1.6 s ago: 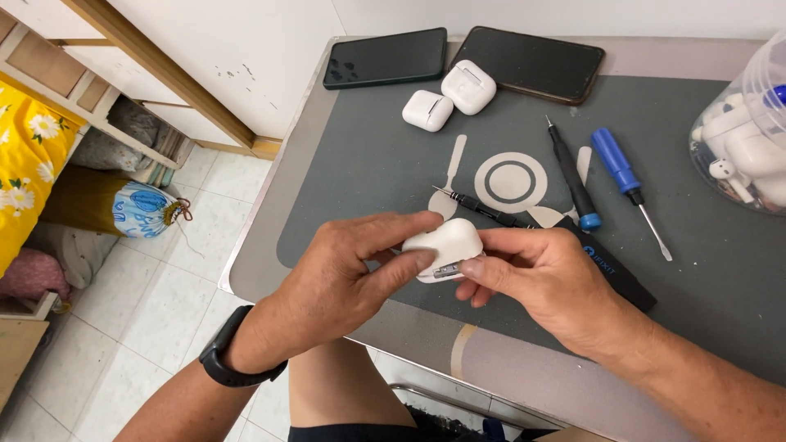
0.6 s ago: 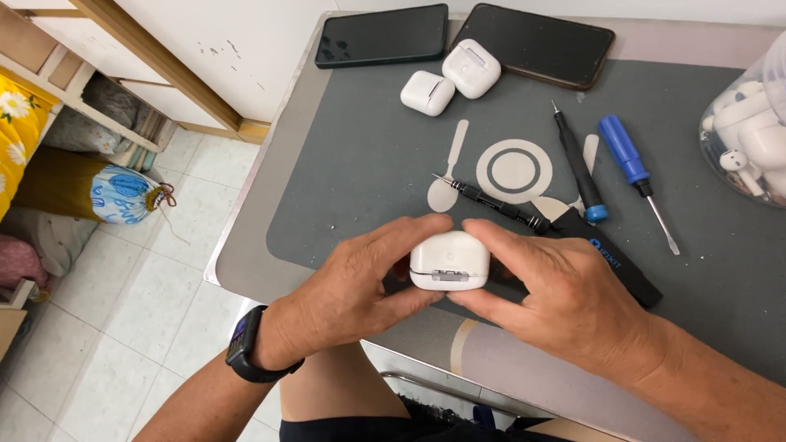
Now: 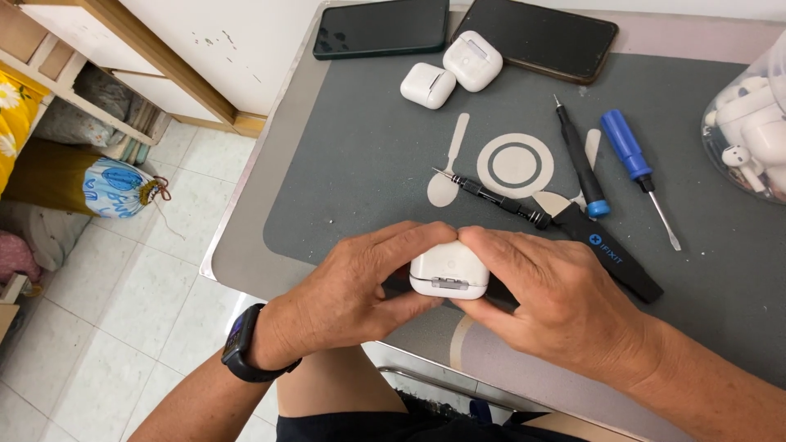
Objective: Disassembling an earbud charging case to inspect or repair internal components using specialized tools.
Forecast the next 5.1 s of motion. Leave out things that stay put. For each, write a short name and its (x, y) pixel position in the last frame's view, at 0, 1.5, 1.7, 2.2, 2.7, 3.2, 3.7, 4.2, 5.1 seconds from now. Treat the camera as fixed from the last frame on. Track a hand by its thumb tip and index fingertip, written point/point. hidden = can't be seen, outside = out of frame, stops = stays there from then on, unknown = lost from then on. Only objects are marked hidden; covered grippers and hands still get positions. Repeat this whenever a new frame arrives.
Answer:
white earbud charging case: (450, 269) (476, 280) (467, 286) (463, 277) (476, 273) (480, 281) (475, 253) (463, 235) (459, 249)
left hand: (446, 299)/(454, 231) (501, 318)/(482, 216) (480, 328)/(473, 221) (459, 301)/(458, 234) (466, 313)/(467, 225) (470, 321)/(477, 242) (474, 298)/(461, 224) (422, 238)/(453, 215) (431, 249)/(432, 220)
right hand: (448, 279)/(464, 239) (483, 266)/(500, 258) (465, 276)/(494, 270) (459, 279)/(483, 253) (480, 277)/(478, 242) (462, 279)/(499, 267) (484, 268)/(475, 200) (480, 264)/(464, 207) (473, 283)/(462, 256)

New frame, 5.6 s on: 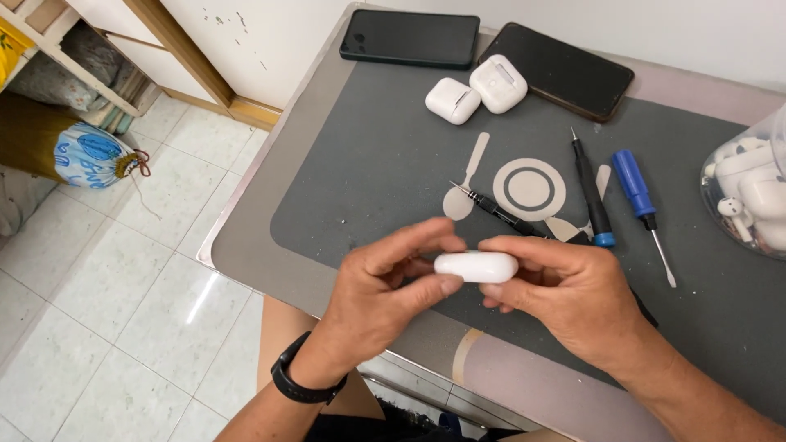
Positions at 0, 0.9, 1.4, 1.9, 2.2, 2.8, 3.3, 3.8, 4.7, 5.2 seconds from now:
white earbud charging case: (475, 266) (470, 257) (468, 260) (468, 281) (470, 290) (469, 290) (467, 284) (483, 262) (476, 280) (466, 282)
left hand: (455, 283)/(453, 223) (449, 283)/(446, 220) (452, 288)/(442, 231) (471, 320)/(469, 238) (477, 330)/(467, 252) (462, 314)/(461, 257) (462, 298)/(460, 252) (470, 286)/(481, 256) (456, 267)/(458, 286) (435, 245)/(399, 294)
right hand: (488, 287)/(481, 248) (498, 277)/(490, 227) (491, 275)/(488, 235) (498, 279)/(481, 243) (483, 309)/(474, 251) (470, 307)/(469, 260) (465, 299)/(470, 250) (494, 289)/(490, 240) (476, 321)/(470, 290) (465, 320)/(455, 281)

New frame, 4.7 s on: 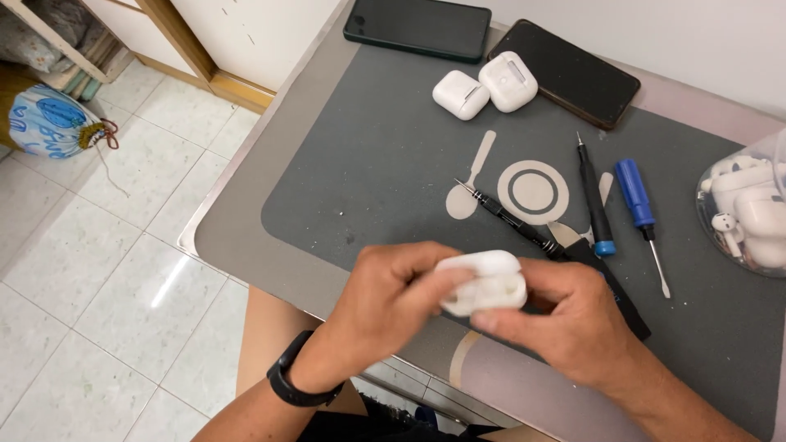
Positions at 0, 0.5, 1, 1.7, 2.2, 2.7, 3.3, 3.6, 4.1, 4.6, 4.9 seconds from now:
white earbud charging case: (483, 282) (475, 284) (493, 283) (490, 277) (479, 285) (483, 266) (467, 263) (474, 261) (481, 263) (470, 275) (469, 289)
left hand: (468, 269)/(466, 288) (450, 245)/(407, 294) (469, 306)/(469, 215) (468, 305)/(470, 228) (466, 300)/(472, 250) (459, 297)/(468, 224) (447, 267)/(448, 237) (452, 280)/(457, 249) (462, 271)/(481, 286) (471, 313)/(455, 244) (453, 279)/(463, 239)
right hand: (478, 323)/(472, 291) (469, 323)/(460, 282) (498, 288)/(500, 250) (490, 304)/(499, 241) (480, 278)/(484, 254) (502, 272)/(489, 240) (483, 289)/(479, 250) (491, 287)/(482, 246) (501, 291)/(490, 231) (506, 289)/(488, 242) (504, 304)/(486, 248)

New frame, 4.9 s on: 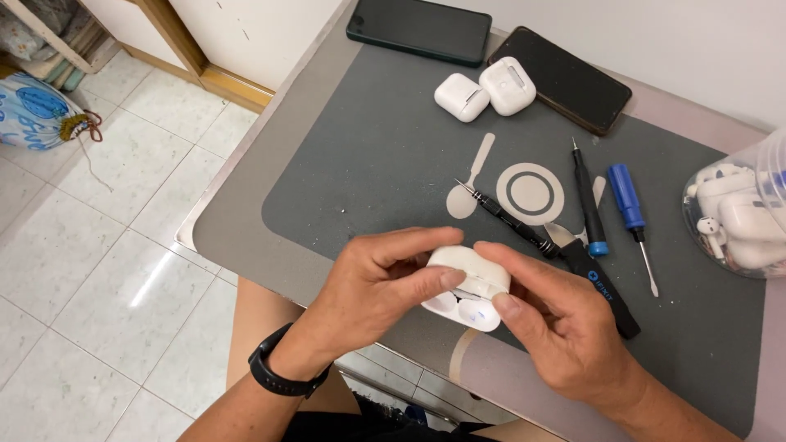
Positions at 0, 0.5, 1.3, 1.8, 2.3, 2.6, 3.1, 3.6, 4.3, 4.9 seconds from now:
white earbud charging case: (468, 287) (466, 287) (472, 283) (466, 270) (462, 271) (462, 280) (479, 283) (463, 271) (472, 270) (484, 280)
left hand: (453, 277)/(462, 238) (459, 286)/(459, 242) (473, 286)/(478, 243) (446, 278)/(463, 238) (443, 279)/(457, 239) (450, 277)/(454, 242) (481, 354)/(479, 241) (459, 301)/(458, 242) (463, 290)/(454, 253) (469, 296)/(475, 251)
right hand: (503, 302)/(485, 247) (506, 292)/(485, 236) (507, 279)/(487, 235) (508, 279)/(489, 227) (505, 292)/(485, 235) (506, 289)/(485, 232) (493, 282)/(488, 248) (470, 315)/(478, 241) (473, 304)/(459, 269) (476, 310)/(469, 301)

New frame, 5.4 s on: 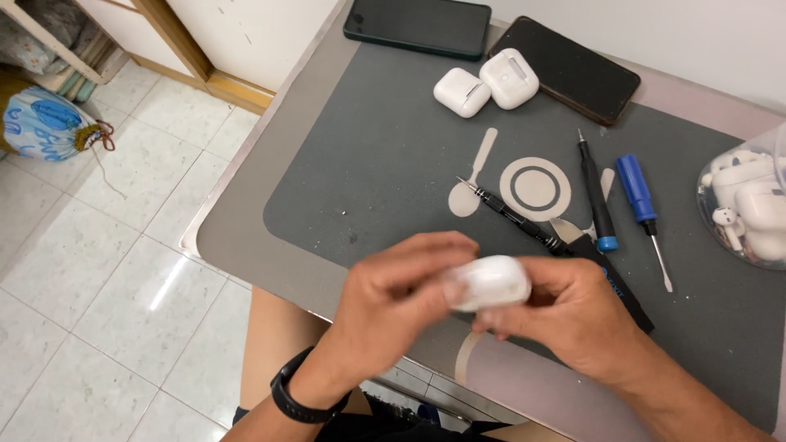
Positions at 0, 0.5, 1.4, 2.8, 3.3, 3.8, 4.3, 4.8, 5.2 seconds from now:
white earbud charging case: (489, 284) (485, 275) (507, 271) (437, 293) (460, 264) outside outside stops
white earbud charging case: (508, 79) (508, 79) (508, 79) (508, 79) (508, 79) (508, 79) (510, 82) (431, 235) (433, 251)
left hand: (463, 285)/(475, 264) (447, 265)/(463, 246) (477, 297)/(480, 235) (442, 309)/(438, 262) (474, 316)/(493, 279) (511, 147)/(517, 118) (501, 102)/(528, 55) (413, 229)/(439, 203) (398, 212)/(424, 215)
right hand: (482, 320)/(475, 297) (483, 322)/(475, 292) (524, 273)/(537, 250) (491, 320)/(487, 324) (508, 278)/(493, 287) outside outside/(775, 198) (432, 253)/(421, 262) (441, 288)/(432, 277)

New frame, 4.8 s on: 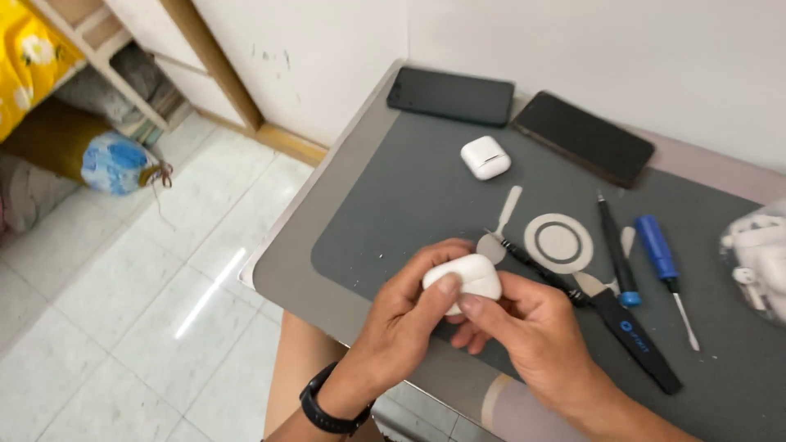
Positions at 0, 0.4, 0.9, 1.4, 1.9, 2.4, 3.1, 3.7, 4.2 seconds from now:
white earbud charging case: (463, 284) (464, 297) (482, 294) (431, 304) (438, 307) (437, 305) (453, 307) (433, 292) hidden
black iFixit pry tool: (630, 333) (630, 333) (630, 333) (624, 317) (634, 305) (511, 349) (490, 355) hidden hidden
left hand: (450, 278)/(471, 256) (434, 262)/(456, 264) (453, 283)/(466, 267) (434, 276)/(414, 268) (398, 243)/(429, 284) (412, 244)/(414, 294) (435, 250)/(410, 294) (445, 290)/(453, 254) (398, 290)/(399, 268)
right hand: (463, 300)/(452, 307) (471, 333)/(462, 322) (489, 325)/(483, 289) (594, 313)/(606, 290) (630, 314)/(626, 290) (498, 362)/(533, 387) (472, 363)/(507, 402) (421, 284)/(411, 274) (344, 277)/(342, 265)

